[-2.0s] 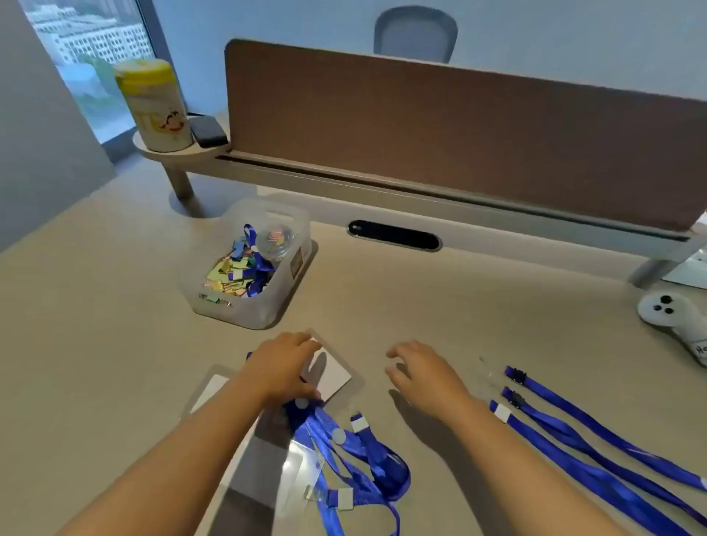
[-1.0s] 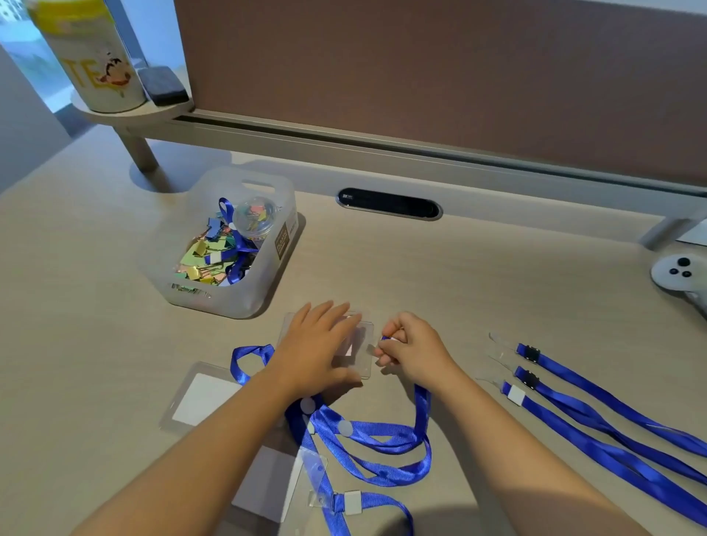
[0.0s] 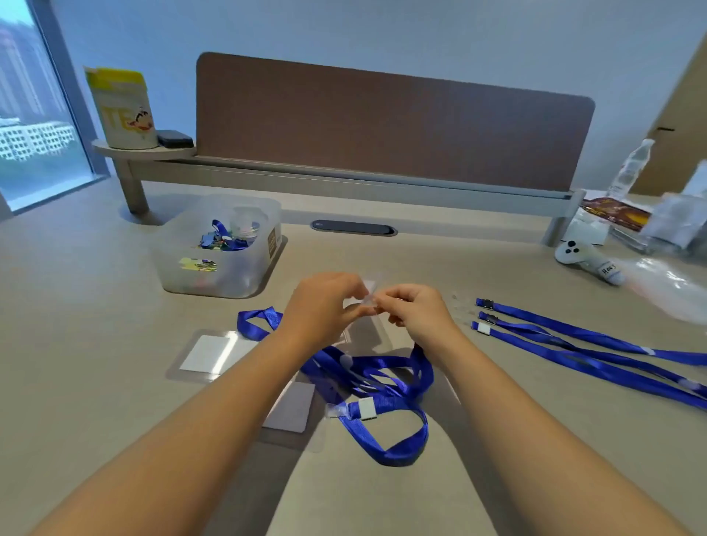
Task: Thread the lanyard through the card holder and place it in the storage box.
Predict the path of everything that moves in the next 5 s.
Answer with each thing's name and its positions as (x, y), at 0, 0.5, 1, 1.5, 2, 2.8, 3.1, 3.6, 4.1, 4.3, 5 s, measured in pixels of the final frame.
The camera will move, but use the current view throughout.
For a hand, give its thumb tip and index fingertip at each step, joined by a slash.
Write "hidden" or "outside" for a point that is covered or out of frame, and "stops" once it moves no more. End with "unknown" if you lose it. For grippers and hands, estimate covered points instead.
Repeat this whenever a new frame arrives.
clear card holder with white card: (360, 296) (356, 274) (350, 271) (351, 251) (346, 237) (288, 293) (279, 282) (217, 199) (160, 184) (176, 183) (407, 285)
blue lanyard: (403, 374) (401, 356) (400, 340) (401, 334) (399, 329) (356, 361) (323, 313) (296, 204) (237, 222) (221, 238) (221, 238)
left hand: (377, 299)/(366, 286) (371, 256)/(367, 259) (367, 241)/(366, 242) (351, 241)/(350, 243) (346, 229)/(341, 230) (281, 272)/(282, 273) (269, 260)/(268, 260) (204, 168)/(205, 166) (139, 158)/(139, 151) (161, 161)/(161, 157) (411, 259)/(411, 255)
right hand: (374, 292)/(364, 299) (375, 259)/(363, 262) (373, 243)/(361, 248) (369, 245)/(374, 254) (366, 246)/(368, 255) (331, 349)/(331, 322) (339, 308)/(330, 296) (291, 177)/(292, 164) (232, 188)/(240, 181) (235, 195)/(243, 185) (471, 293)/(464, 286)

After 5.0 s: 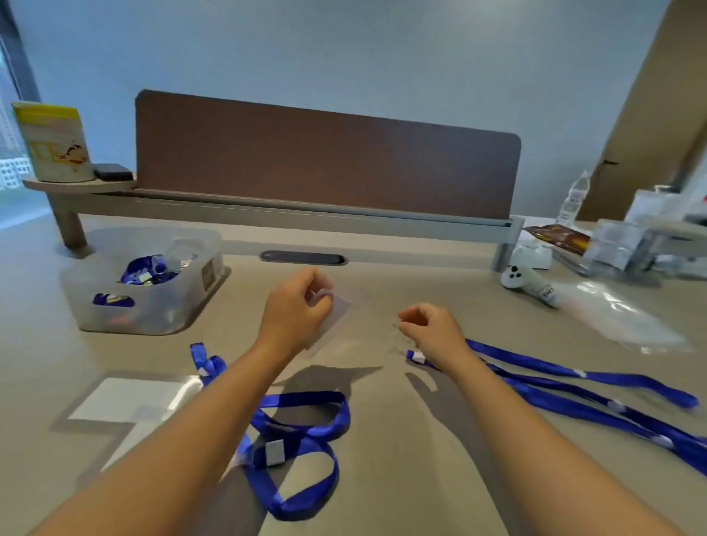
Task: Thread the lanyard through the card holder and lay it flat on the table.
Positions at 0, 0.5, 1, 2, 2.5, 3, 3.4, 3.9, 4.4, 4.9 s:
clear card holder with white card: (327, 315) (357, 320) (355, 319) (375, 297) (363, 316) (361, 325) (359, 323) (356, 321) (331, 319) (271, 289)
blue lanyard with buckle: (574, 410) (567, 404) (558, 403) (558, 408) (550, 410) (541, 407) (533, 403) (523, 399) (507, 390) (476, 381)
left hand: (330, 288)/(330, 284) (361, 281)/(361, 277) (358, 284)/(356, 282) (368, 287)/(368, 285) (360, 292)/(366, 277) (368, 300)/(376, 278) (368, 290)/(371, 294) (360, 284)/(359, 293) (331, 290)/(336, 278) (274, 276)/(275, 266)
right hand: (399, 321)/(396, 314) (409, 355)/(416, 354) (392, 354)/(395, 354) (395, 300)/(389, 312) (382, 293)/(375, 302) (378, 284)/(373, 302) (368, 297)/(355, 305) (360, 293)/(347, 300) (346, 287)/(349, 298) (348, 322)/(343, 320)

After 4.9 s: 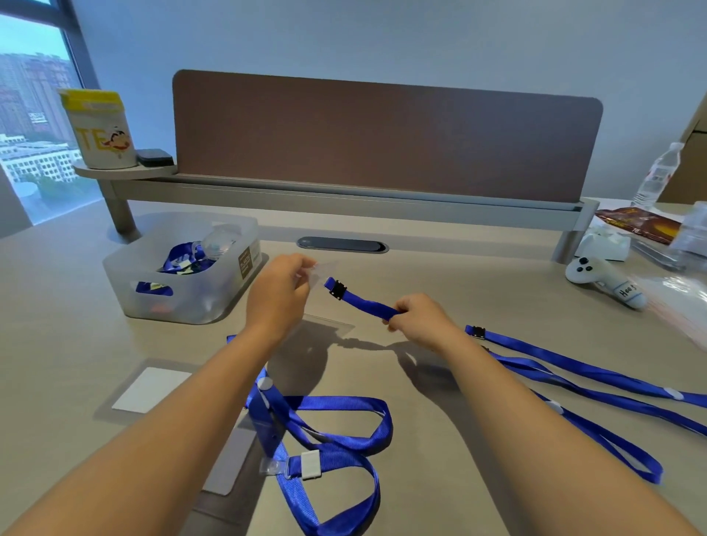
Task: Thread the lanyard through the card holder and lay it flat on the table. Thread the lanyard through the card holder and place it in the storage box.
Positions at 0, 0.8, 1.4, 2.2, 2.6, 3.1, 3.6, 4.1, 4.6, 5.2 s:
clear card holder with white card: (305, 281) (355, 185) (302, 275) (295, 272) stops
blue lanyard with buckle: (541, 400) (440, 214) (419, 280) (444, 281) (436, 279) stops
clear card holder with white card: (152, 390) (152, 390) (152, 390) (152, 390) (152, 390) (152, 390) (152, 390) (152, 390) (204, 389) (233, 363)
blue lanyard with white buckle: (348, 422) (348, 422) (348, 422) (348, 422) (348, 422) (348, 422) (348, 422) (355, 376) (376, 371) (353, 371)
blue lanyard with white buckle: (298, 466) (298, 466) (298, 466) (298, 466) (298, 466) (298, 466) (302, 460) (320, 440) (320, 440) (328, 443)
left hand: (308, 268)/(310, 257) (350, 178)/(352, 173) (354, 304)/(337, 277) (356, 284)/(329, 268) (360, 285)/(340, 268) (348, 290)/(336, 265) (273, 396)/(266, 350) (272, 375)/(264, 324) (266, 364)/(252, 332) (250, 364)/(232, 335)
right hand: (388, 319)/(381, 316) (445, 174)/(433, 176) (395, 292)/(403, 280) (447, 279)/(478, 280) (414, 288)/(419, 275) (398, 276)/(402, 273) (302, 365)/(311, 358) (349, 349)/(344, 356) (277, 375)/(295, 360) (297, 332)/(299, 326)

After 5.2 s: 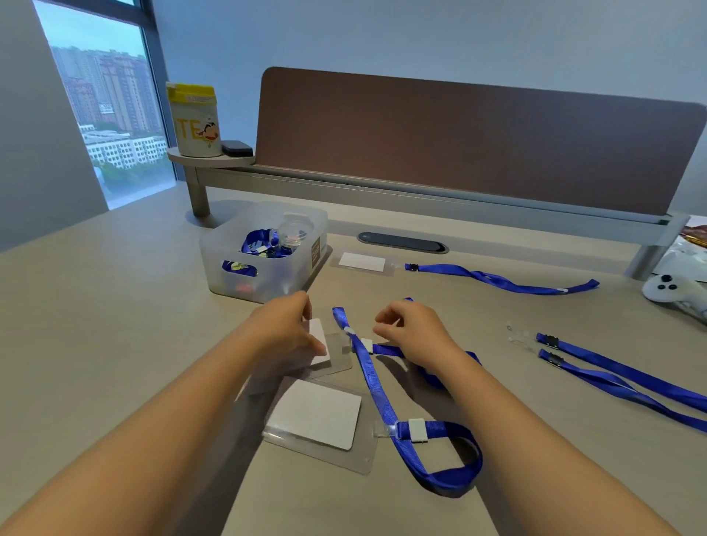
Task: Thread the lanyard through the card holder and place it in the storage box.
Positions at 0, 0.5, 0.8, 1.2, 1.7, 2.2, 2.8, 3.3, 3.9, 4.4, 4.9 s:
clear card holder with white card: (312, 345) (309, 291) (313, 294) (330, 292) (371, 294) (355, 298) (345, 298) (358, 306) (356, 280) (371, 255) (328, 237)
blue lanyard with white buckle: (425, 365) (423, 336) (425, 344) (432, 347) (430, 346) (432, 352) (425, 352) (421, 345) (436, 340) (452, 336) (389, 284)
left hand: (328, 347)/(313, 318) (328, 278)/(324, 270) (333, 280)/(328, 276) (350, 273)/(342, 244) (381, 283)/(369, 259) (379, 274)/(368, 272) (362, 257)/(358, 262) (359, 281)/(349, 261) (358, 264)/(352, 263) (368, 233)/(361, 237) (331, 205)/(327, 211)
right hand: (374, 322)/(373, 316) (362, 293)/(365, 290) (387, 296)/(392, 277) (379, 289)/(373, 291) (382, 275)/(370, 277) (373, 276)/(366, 281) (364, 266)/(356, 271) (367, 261)/(357, 266) (377, 272)/(384, 284) (394, 259)/(401, 267) (391, 184)/(384, 167)

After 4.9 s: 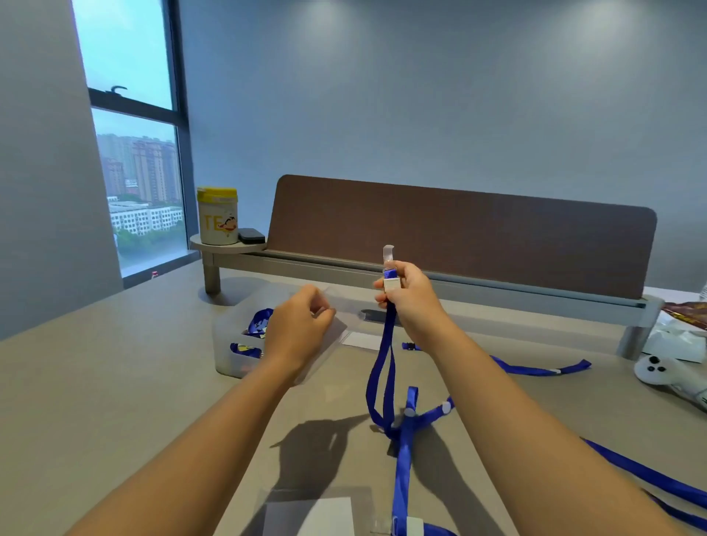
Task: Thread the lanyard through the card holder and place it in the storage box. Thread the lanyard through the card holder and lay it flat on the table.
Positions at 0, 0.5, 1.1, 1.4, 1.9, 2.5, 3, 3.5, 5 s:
clear card holder with white card: (329, 329) (333, 374) (340, 378) (337, 375) (306, 338) (234, 267) (281, 290) (452, 391) (489, 404)
blue lanyard with white buckle: (382, 376) (389, 443) (390, 443) (383, 427) (361, 359) (282, 267) (289, 323) stops
blue lanyard with black buckle: (676, 512) (676, 512) (676, 512) (676, 512) (676, 512) (676, 512) (676, 512) (676, 512) outside
left hand: (333, 300)/(328, 306) (338, 358)/(334, 357) (341, 360)/(334, 356) (339, 358)/(333, 352) (305, 311)/(302, 315) (226, 248)/(225, 251) (270, 270)/(266, 271) (458, 361)/(455, 366) (498, 373)/(499, 368)
right hand: (384, 283)/(378, 266) (373, 401)/(372, 398) (371, 462)/(371, 422) (373, 428)/(367, 413) (363, 326)/(364, 315) (290, 239)/(294, 231) (318, 294)/(322, 286) (516, 401)/(511, 393) (524, 387)/(527, 388)

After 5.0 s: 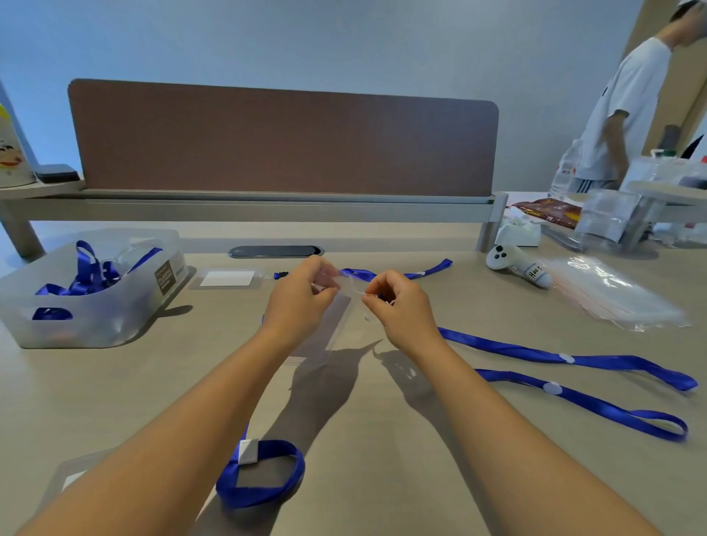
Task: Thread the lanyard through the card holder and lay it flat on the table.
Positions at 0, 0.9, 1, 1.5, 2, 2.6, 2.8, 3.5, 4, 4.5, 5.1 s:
clear card holder with white card: (329, 312) (323, 294) (320, 297) (318, 298) (321, 307) (325, 314) (332, 312) (320, 318) (328, 303) (281, 271) (258, 266)
blue lanyard with black buckle: (547, 387) (506, 388) (505, 388) (505, 393) (510, 391) (514, 389) (521, 391) (526, 392) (518, 394) (428, 338) (439, 303)
left hand: (336, 280)/(338, 274) (319, 287)/(334, 266) (316, 290)/(334, 270) (311, 292)/(328, 265) (337, 310)/(340, 286) (338, 312)/(337, 313) (345, 319)/(340, 317) (349, 315)/(343, 316) (332, 300)/(328, 294) (281, 264)/(292, 253) (256, 264)/(263, 251)
right hand: (361, 288)/(362, 288) (334, 292)/(339, 288) (329, 299)/(333, 306) (337, 286)/(326, 297) (337, 296)/(335, 306) (339, 316)/(336, 319) (345, 325)/(337, 328) (351, 321)/(343, 321) (346, 292)/(342, 299) (387, 285)/(379, 289) (388, 243)/(383, 247)

